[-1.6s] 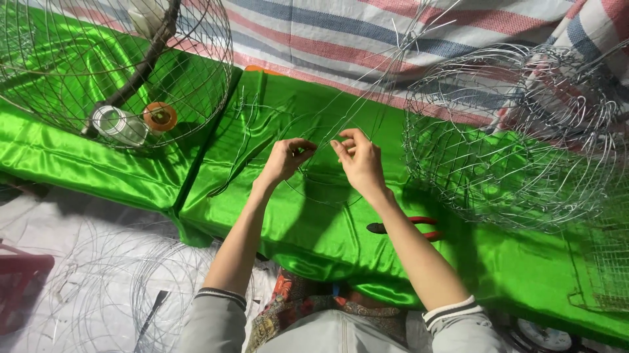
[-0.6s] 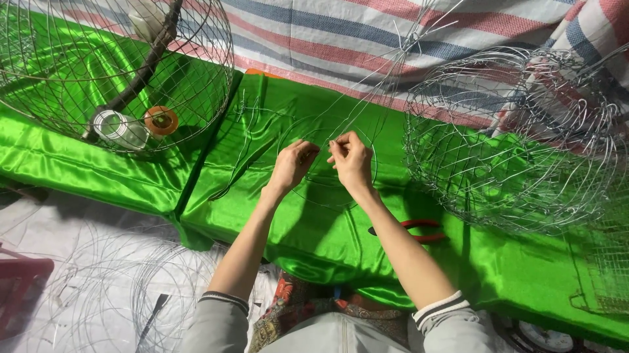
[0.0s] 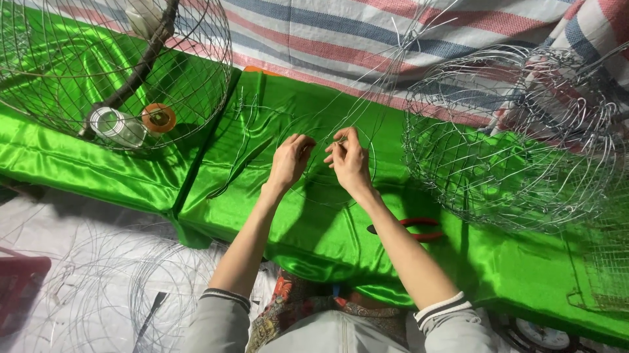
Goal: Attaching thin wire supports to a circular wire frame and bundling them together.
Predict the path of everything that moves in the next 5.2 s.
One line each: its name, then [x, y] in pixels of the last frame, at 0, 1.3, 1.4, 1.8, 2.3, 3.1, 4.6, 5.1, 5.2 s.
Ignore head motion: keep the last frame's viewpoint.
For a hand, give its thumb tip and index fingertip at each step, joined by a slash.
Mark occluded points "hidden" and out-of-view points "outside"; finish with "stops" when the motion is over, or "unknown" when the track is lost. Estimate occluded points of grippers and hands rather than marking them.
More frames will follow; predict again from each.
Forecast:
left hand: [311, 148]/[314, 145] [299, 168]/[301, 167] [299, 167]/[301, 167] [298, 169]/[301, 168] [312, 181]/[301, 168] [309, 170]/[304, 169] [309, 159]/[301, 150] [321, 153]/[324, 145] [322, 153]/[326, 146]
right hand: [336, 146]/[336, 138] [333, 140]/[333, 136] [328, 148]/[325, 145] [329, 155]/[324, 152] [326, 157]/[325, 151] [327, 156]/[325, 148] [328, 139]/[327, 132] [321, 156]/[328, 140] [321, 158]/[327, 146]

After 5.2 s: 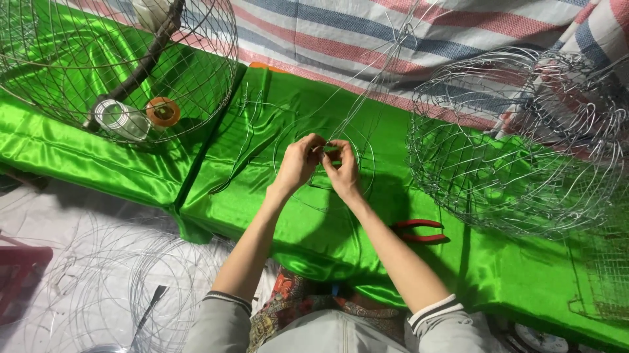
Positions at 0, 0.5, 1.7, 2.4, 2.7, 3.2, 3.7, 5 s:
bundle of thin silver wire supports: [360, 101] [358, 99] [360, 97] [360, 93] [361, 90] [360, 84] [360, 83] [349, 88]
left hand: [324, 150]/[328, 143] [325, 147]/[327, 142] [340, 118]/[343, 120] [334, 119]/[343, 104] [329, 121]/[346, 96] [338, 105]/[354, 79] [339, 103]/[348, 87] [329, 120]/[330, 115]
right hand: [323, 155]/[329, 143] [306, 181]/[307, 181] [307, 177]/[311, 182] [305, 176]/[311, 182] [305, 176]/[311, 182] [306, 175]/[313, 182] [307, 175]/[314, 182] [307, 181]/[312, 174]

